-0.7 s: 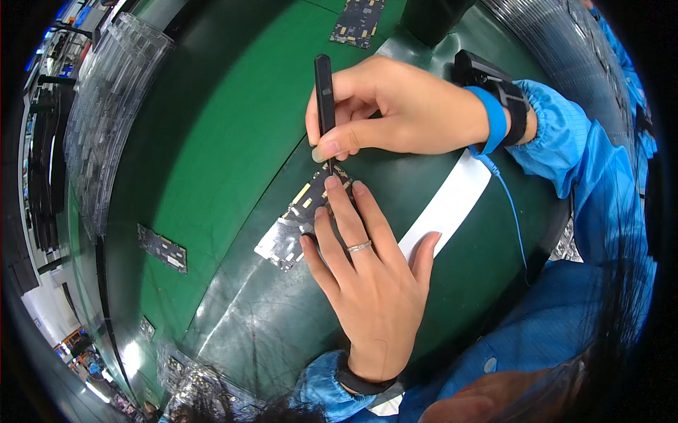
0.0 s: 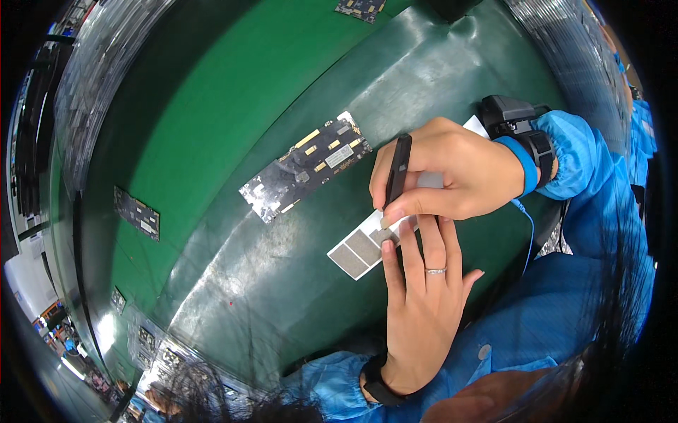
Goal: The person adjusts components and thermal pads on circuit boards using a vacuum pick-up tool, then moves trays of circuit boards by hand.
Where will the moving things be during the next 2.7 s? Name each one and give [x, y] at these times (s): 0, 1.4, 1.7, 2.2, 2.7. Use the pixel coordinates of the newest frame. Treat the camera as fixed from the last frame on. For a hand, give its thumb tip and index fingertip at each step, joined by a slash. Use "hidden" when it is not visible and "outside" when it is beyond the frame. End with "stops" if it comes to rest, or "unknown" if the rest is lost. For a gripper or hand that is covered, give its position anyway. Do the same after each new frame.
black tweezers: [397, 178] [345, 74] [367, 87] [365, 118] [348, 70]
white backing strip with gray thermal pads: [408, 201] [365, 167] [368, 163] [365, 167] [362, 161]
left hand: [471, 270]/[438, 217] [429, 213]/[368, 161] [437, 208]/[366, 160] [445, 233]/[389, 185] [434, 226]/[376, 180]
right hand: [393, 218]/[387, 201] [333, 106]/[333, 104] [358, 112]/[349, 110] [356, 151]/[346, 142] [331, 107]/[324, 110]

